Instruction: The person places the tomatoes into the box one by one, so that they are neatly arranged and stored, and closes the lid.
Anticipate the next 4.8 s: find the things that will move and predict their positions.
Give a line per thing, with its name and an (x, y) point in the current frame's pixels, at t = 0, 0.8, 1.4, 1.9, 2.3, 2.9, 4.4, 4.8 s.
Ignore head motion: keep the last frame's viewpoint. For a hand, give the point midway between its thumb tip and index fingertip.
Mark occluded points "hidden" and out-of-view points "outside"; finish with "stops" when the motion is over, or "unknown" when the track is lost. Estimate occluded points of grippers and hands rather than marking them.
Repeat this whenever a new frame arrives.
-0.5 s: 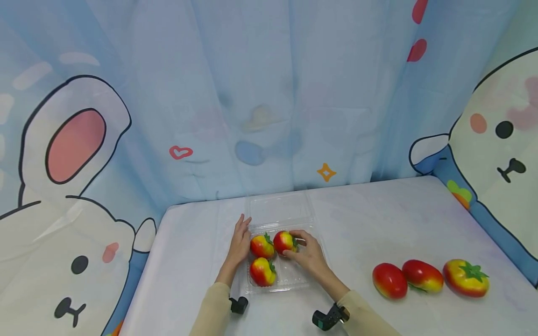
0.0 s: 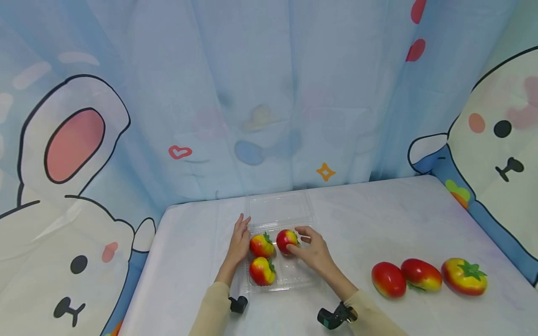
yellow and red tomato with green leaves: (464, 277) (464, 277) (464, 277) (464, 277) (460, 277) (462, 267) (288, 267) (286, 267)
right hand: (306, 234) (361, 218) (446, 227) (480, 246) (465, 258) (472, 246) (297, 249) (295, 250)

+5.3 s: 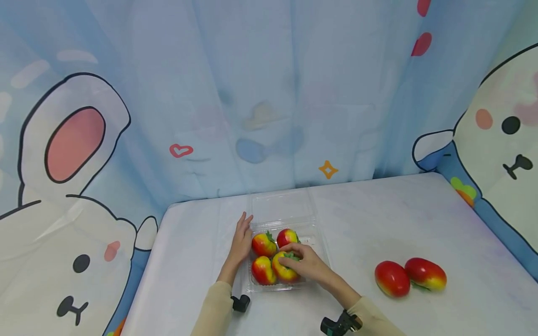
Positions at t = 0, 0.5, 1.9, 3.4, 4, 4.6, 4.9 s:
right hand: (293, 252) (294, 253) (303, 253) (301, 257) (302, 258) (303, 255) (312, 241)

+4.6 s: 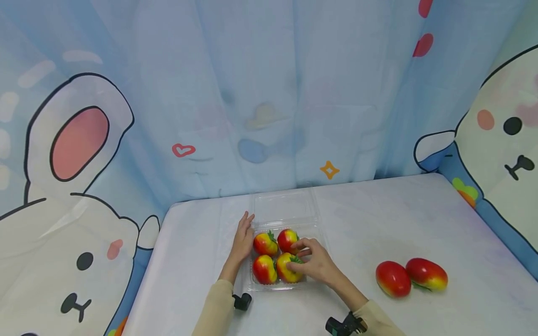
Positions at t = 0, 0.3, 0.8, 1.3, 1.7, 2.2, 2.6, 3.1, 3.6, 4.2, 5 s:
red and yellow tomato: (427, 274) (427, 274) (427, 274) (427, 274) (427, 276) (427, 278) (425, 269) (411, 243) (385, 232) (380, 245) (374, 236)
right hand: (304, 255) (313, 240) (378, 225) (433, 247) (434, 257) (438, 264) (439, 254) (429, 235) (402, 223) (394, 232) (398, 222)

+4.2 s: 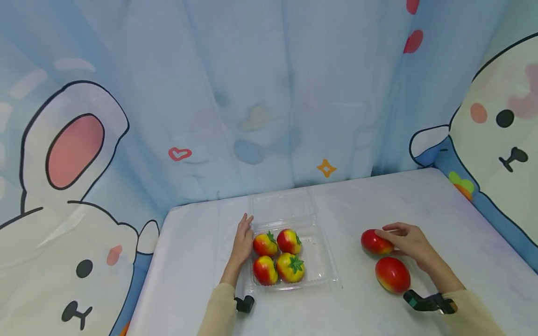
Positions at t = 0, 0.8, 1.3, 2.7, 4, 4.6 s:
red and yellow tomato: (377, 242) (371, 234) (367, 228) (363, 220) (307, 238) (307, 239)
right hand: (392, 228) (395, 219) (389, 218) (379, 216) (327, 233) (327, 234)

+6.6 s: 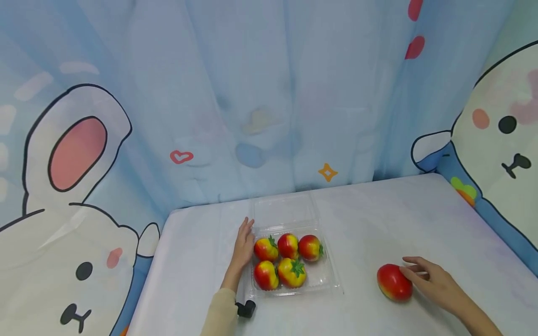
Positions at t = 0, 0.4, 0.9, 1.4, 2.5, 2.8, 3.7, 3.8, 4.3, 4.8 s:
mostly red tomato: (394, 282) (391, 286) (390, 285) (390, 269) (335, 250) (325, 255) (320, 268) stops
right hand: (410, 260) (403, 266) (400, 266) (404, 255) (351, 240) (341, 247) (333, 265) (333, 266) (333, 265) (347, 243)

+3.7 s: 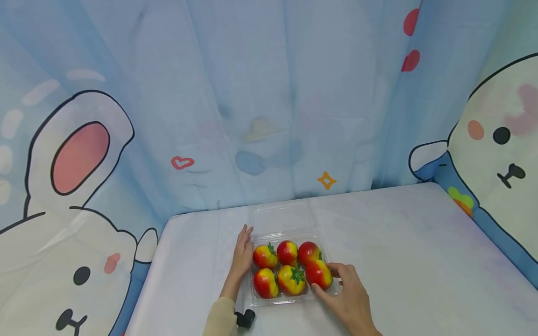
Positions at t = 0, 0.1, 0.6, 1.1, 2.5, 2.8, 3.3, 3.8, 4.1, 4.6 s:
clear plastic box with hinged lid: (288, 250) (288, 250) (288, 250) (288, 250) (288, 246) (288, 242) (289, 238) stops
left hand: (267, 232) (268, 232) (268, 231) (261, 223) (257, 211) (256, 209) (257, 206) (259, 207) stops
right hand: (332, 272) (332, 273) (332, 272) (346, 250) (334, 208) (336, 207) (337, 201) stops

